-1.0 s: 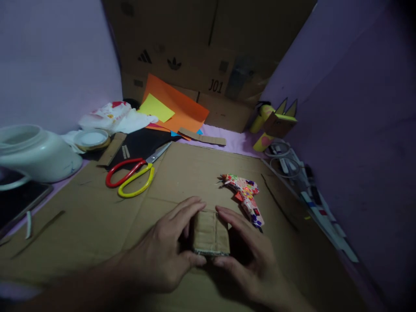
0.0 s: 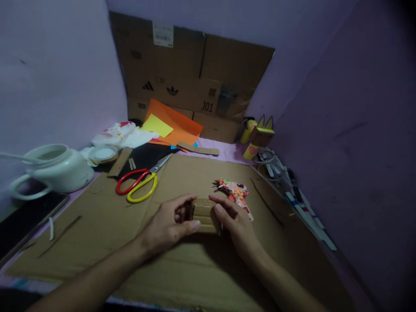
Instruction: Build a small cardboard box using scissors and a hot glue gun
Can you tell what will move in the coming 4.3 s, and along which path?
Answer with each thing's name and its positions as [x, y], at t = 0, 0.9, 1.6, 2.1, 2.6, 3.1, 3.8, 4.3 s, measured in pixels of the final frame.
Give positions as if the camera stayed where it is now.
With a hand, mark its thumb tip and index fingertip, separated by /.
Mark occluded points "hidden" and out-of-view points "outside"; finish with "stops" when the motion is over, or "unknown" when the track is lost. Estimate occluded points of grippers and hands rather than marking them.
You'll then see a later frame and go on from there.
small cardboard box: [205, 217] [207, 208] [206, 213] [209, 211] [203, 217] [202, 207] [207, 219] [205, 227]
left hand: [201, 224]/[198, 199] [197, 228]/[196, 192] [198, 232]/[198, 198] [196, 232]/[196, 191] [199, 217]/[195, 196] [191, 206]/[202, 201] [204, 221]/[212, 208] [207, 241]/[205, 198]
right hand: [215, 205]/[208, 199] [209, 227]/[217, 193] [208, 230]/[214, 198] [213, 228]/[219, 196] [217, 205]/[205, 202] [208, 230]/[213, 194] [199, 247]/[213, 200] [204, 262]/[208, 208]

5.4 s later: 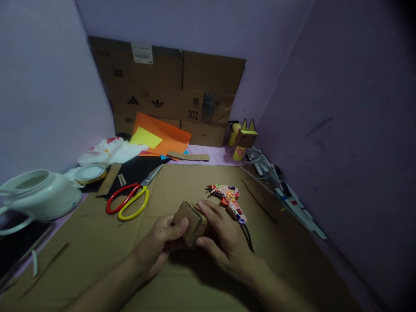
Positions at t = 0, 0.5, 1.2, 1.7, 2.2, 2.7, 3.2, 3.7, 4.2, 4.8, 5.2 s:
small cardboard box: [190, 224] [195, 221] [197, 223] [200, 222] [200, 224] [198, 222] [202, 227] [202, 218] [201, 221] [200, 226] [200, 224]
left hand: [190, 219]/[200, 217] [191, 213]/[203, 213] [199, 239]/[195, 206] [199, 239]/[200, 204] [196, 235]/[198, 204] [196, 232]/[197, 201] [186, 218]/[189, 202] [185, 220]/[180, 198] [191, 235]/[191, 204] [196, 237]/[189, 201] [196, 246]/[190, 202]
right hand: [198, 242]/[198, 204] [201, 241]/[202, 206] [198, 252]/[201, 206] [206, 237]/[200, 206] [209, 235]/[200, 208] [204, 235]/[201, 205] [215, 220]/[205, 203] [216, 205]/[202, 204] [208, 220]/[203, 205] [205, 231]/[200, 208] [200, 247]/[205, 202]

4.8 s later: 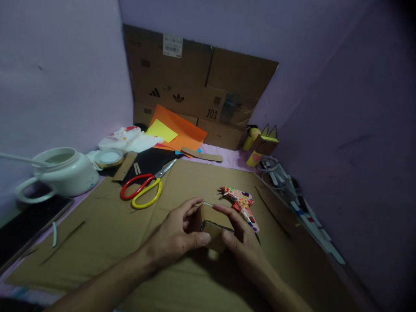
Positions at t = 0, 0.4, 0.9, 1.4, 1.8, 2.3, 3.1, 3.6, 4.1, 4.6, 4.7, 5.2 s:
small cardboard box: [216, 226] [215, 224] [226, 213] [203, 214] [208, 227] [212, 216] [214, 216] [217, 217] [221, 217] [217, 223] [216, 224] [213, 221]
left hand: [213, 237]/[204, 199] [208, 246]/[204, 200] [208, 235]/[198, 194] [205, 228]/[202, 195] [199, 241]/[213, 199] [204, 208]/[204, 192] [205, 214]/[201, 191] [215, 237]/[207, 192] [212, 224]/[209, 194] [207, 234]/[210, 203] [205, 235]/[211, 205] [198, 233]/[210, 204]
right hand: [222, 232]/[215, 208] [215, 248]/[221, 203] [216, 232]/[235, 203] [215, 239]/[210, 234] [218, 243]/[216, 202] [224, 219]/[215, 201] [221, 217]/[219, 200] [230, 206]/[222, 200] [236, 203]/[224, 199] [229, 212]/[218, 205] [228, 214]/[218, 205] [213, 233]/[215, 204]

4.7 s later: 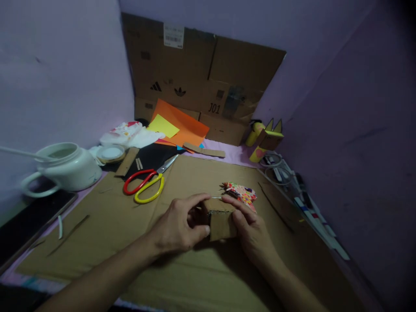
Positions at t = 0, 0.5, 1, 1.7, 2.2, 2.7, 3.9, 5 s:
left hand: [207, 230]/[213, 200] [200, 228]/[213, 199] [200, 228]/[212, 192] [208, 221]/[213, 195] [203, 226]/[210, 189] [204, 232]/[208, 187] [217, 237]/[211, 191] [208, 238]/[232, 218]
right hand: [231, 209]/[220, 200] [216, 228]/[217, 199] [216, 227]/[221, 200] [223, 221]/[223, 198] [217, 223]/[222, 199] [216, 223]/[223, 199] [214, 238]/[223, 208] [216, 248]/[230, 224]

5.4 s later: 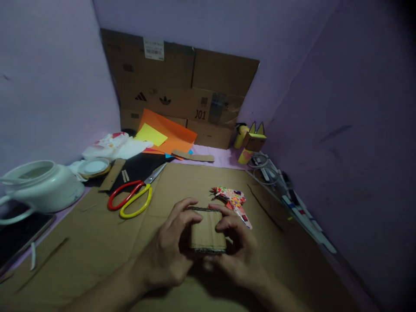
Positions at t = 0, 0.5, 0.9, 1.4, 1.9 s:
small cardboard box: [208, 231] [208, 232] [208, 230] [196, 222] [194, 216]
colorful patterned hot glue gun: [233, 200] [233, 200] [233, 200] [233, 200] [245, 191]
left hand: [192, 246]/[201, 220] [197, 249]/[196, 220] [200, 251]/[198, 222] [181, 238]/[189, 220] [177, 231]/[189, 208]
right hand: [204, 260]/[217, 232] [206, 261]/[218, 234] [205, 258]/[217, 232] [242, 202]/[248, 203] [237, 206]/[239, 209]

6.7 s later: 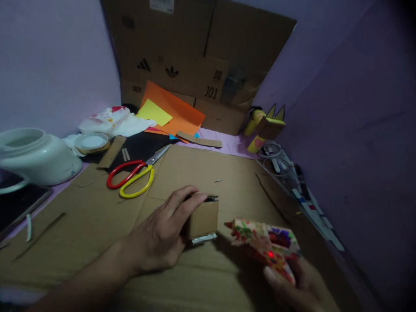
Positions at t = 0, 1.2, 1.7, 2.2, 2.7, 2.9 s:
colorful patterned hot glue gun: [268, 245] [241, 191] stops
left hand: [177, 228]/[205, 197] [202, 242]/[203, 194] [201, 243]/[203, 192] [198, 236]/[201, 193] stops
right hand: [267, 251]/[259, 244] [218, 246]/[222, 225] [215, 243]/[219, 219] [214, 240]/[216, 217] [217, 236]/[219, 219] [216, 236]/[219, 222]

